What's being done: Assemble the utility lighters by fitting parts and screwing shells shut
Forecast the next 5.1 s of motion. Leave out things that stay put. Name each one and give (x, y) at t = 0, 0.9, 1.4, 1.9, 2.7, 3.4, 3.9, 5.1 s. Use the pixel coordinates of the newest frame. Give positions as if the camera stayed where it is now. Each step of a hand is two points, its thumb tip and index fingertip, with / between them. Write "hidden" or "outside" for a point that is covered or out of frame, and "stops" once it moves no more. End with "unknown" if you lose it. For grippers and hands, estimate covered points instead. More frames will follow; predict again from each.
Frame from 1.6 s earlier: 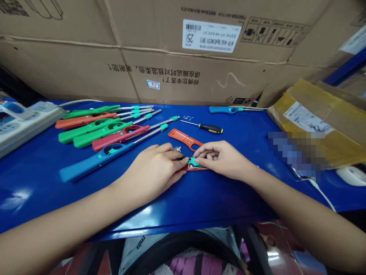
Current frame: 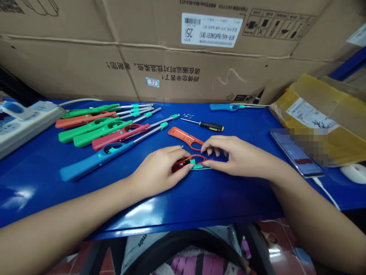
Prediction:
left hand: (191, 166)/(191, 163) (189, 166)/(192, 164) (188, 162)/(193, 154) (192, 167)/(195, 151) (190, 165)/(196, 153) (189, 166)/(195, 154) (190, 167)/(197, 155) (184, 167)/(199, 157)
right hand: (205, 164)/(202, 156) (201, 165)/(202, 162) (218, 163)/(216, 162) (216, 156)/(213, 161) (215, 156)/(212, 165) (204, 160)/(203, 160) (202, 159)/(208, 162) (201, 166)/(207, 162)

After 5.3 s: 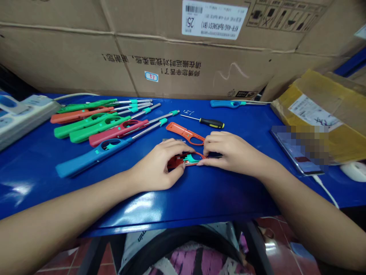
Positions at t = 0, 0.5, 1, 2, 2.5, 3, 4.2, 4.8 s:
orange lighter body with teal trigger and metal nozzle: (194, 160) (194, 160) (194, 160) (195, 161) (201, 157) (201, 158) (203, 159) (200, 157)
small clear gas tank with white valve: hidden hidden hidden hidden hidden hidden (174, 142) (170, 150)
left hand: (184, 165)/(197, 154) (184, 162)/(197, 155) (185, 161)/(196, 156) (187, 165)/(196, 162) (187, 164)/(190, 160) (191, 164)/(191, 164) (176, 142)/(172, 142) (175, 155)/(175, 152)
right hand: (200, 165)/(206, 159) (200, 164)/(207, 160) (201, 162)/(206, 160) (207, 161)/(212, 163) (216, 159)/(217, 161) (202, 160)/(202, 160) (194, 161)/(195, 164) (196, 159)/(194, 161)

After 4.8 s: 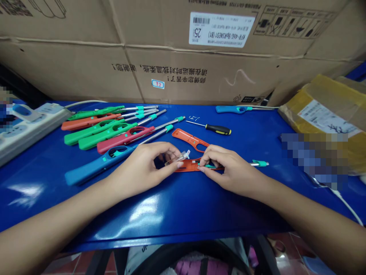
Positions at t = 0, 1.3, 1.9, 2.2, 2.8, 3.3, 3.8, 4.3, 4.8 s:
small clear gas tank with white valve: (178, 159) (185, 169) stops
left hand: (183, 164)/(183, 160) (188, 173)/(196, 168) (189, 173)/(197, 168) (189, 174)/(196, 168) (189, 175)/(196, 169) (189, 176)/(196, 171) (189, 178)/(197, 172) (188, 176)/(197, 168) (188, 176)/(199, 169)
right hand: (204, 168)/(203, 169) (204, 169)/(202, 173) (204, 169)/(203, 174) (205, 169)/(204, 175) (204, 169)/(204, 175) (203, 174)/(203, 176) (204, 174)/(201, 174) (205, 173)/(202, 173) (202, 173)/(204, 177)

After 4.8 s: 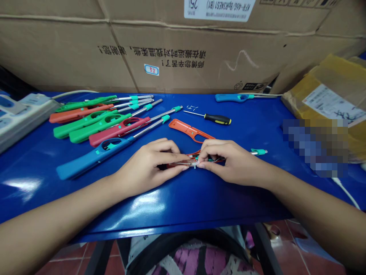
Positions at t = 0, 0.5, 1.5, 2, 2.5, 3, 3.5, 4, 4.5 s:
left hand: (185, 168)/(196, 160) (184, 165)/(194, 158) (181, 159)/(192, 155) (187, 160)/(193, 158) (183, 162)/(195, 160) (179, 156)/(193, 152) (176, 149)/(188, 148) (179, 157)/(189, 151) (182, 166)/(198, 163)
right hand: (199, 164)/(202, 168) (201, 162)/(199, 163) (195, 158)/(191, 150) (194, 157)/(191, 155) (197, 157)/(193, 154) (196, 157)/(193, 155) (196, 158)/(193, 156) (204, 149)/(201, 147) (200, 156)/(198, 152)

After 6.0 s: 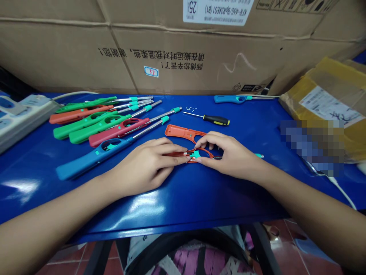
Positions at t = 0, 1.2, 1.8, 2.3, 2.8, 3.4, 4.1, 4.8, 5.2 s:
left hand: (175, 163)/(192, 161) (171, 164)/(195, 160) (173, 163)/(192, 159) (174, 164)/(192, 160) (175, 163)/(193, 161) (179, 158)/(191, 156) (171, 161)/(185, 153) (170, 165)/(196, 163) (173, 167)/(195, 162)
right hand: (199, 158)/(197, 151) (212, 158)/(202, 153) (209, 157)/(200, 152) (200, 159)/(198, 154) (198, 158)/(197, 154) (202, 159)/(199, 154) (200, 159)/(198, 154) (218, 156)/(221, 156) (216, 157)/(219, 157)

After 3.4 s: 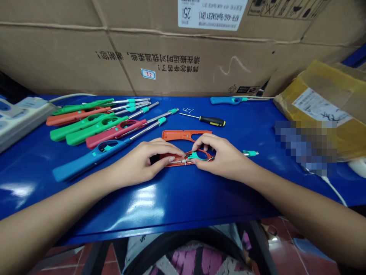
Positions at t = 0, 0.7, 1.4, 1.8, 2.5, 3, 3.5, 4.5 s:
orange lighter shell cover: (186, 135) (186, 135) (186, 135) (186, 135) (184, 136) (183, 137) (181, 136) (184, 154)
left hand: (175, 159)/(187, 157) (167, 161)/(181, 154) (167, 166)/(192, 164) (170, 167)/(191, 163) (172, 163)/(185, 146) (162, 140)/(167, 128) (160, 136)/(161, 136) (173, 163)/(181, 152)
right hand: (198, 159)/(195, 154) (196, 159)/(194, 154) (213, 156)/(216, 156) (212, 157)/(215, 157) (209, 135)/(210, 133) (206, 137)/(205, 135) (205, 140)/(206, 138) (207, 158)/(210, 153)

